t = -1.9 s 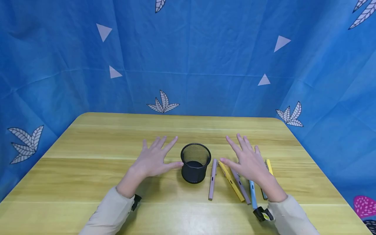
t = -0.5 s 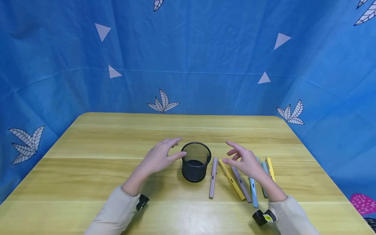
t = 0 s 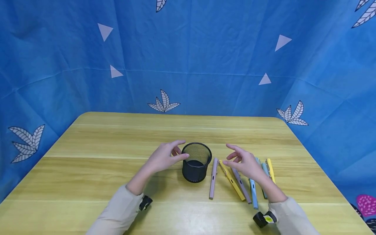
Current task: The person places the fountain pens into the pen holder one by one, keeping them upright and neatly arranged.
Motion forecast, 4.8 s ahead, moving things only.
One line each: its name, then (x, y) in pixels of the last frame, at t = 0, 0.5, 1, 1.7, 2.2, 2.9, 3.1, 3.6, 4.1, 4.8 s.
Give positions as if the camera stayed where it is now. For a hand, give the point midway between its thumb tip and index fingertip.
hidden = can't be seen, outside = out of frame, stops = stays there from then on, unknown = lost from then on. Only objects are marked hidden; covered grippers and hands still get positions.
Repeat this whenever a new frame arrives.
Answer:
right hand: (226, 153) (233, 152) (243, 152) (260, 157) (268, 161) (270, 164) stops

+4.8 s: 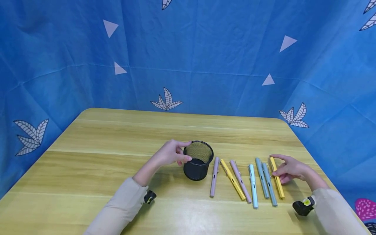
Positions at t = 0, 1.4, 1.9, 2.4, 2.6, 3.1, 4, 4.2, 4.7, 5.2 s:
yellow fountain pen: (277, 178) (261, 157) (247, 148) (236, 144) (232, 143) (223, 138) (208, 137) (205, 139) (200, 147) (199, 155)
right hand: (271, 165) (258, 142) (245, 133) (235, 129) (231, 128) (226, 123) (212, 120) (209, 122) (204, 129) (201, 135)

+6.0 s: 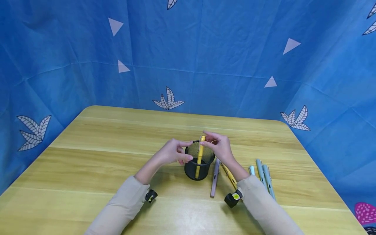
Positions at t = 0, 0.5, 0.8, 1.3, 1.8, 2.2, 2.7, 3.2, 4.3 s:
right hand: (203, 137) (204, 137) (206, 138) (212, 140) (219, 142) (225, 145) (236, 149) (247, 154) (263, 162)

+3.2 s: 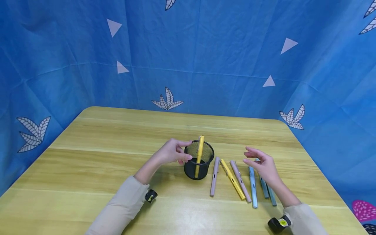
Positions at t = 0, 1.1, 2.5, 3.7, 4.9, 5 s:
right hand: (245, 153) (262, 161) (264, 168) (262, 169) (268, 165) (267, 163)

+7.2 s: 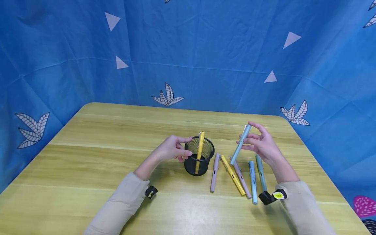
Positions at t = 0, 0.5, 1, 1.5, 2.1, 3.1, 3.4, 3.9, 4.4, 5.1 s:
gray-blue fountain pen: (240, 144) (232, 140) (224, 139) (225, 135) (219, 135) (207, 147) (204, 153) stops
right hand: (246, 130) (239, 125) (230, 123) (231, 118) (225, 120) (211, 131) (208, 134) (209, 134) (212, 135) (221, 139)

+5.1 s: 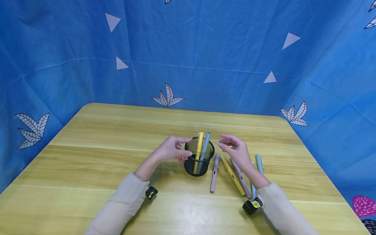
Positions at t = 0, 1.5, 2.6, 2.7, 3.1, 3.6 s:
right hand: (221, 140) (249, 150) (261, 156) (261, 157) (261, 159) (261, 163)

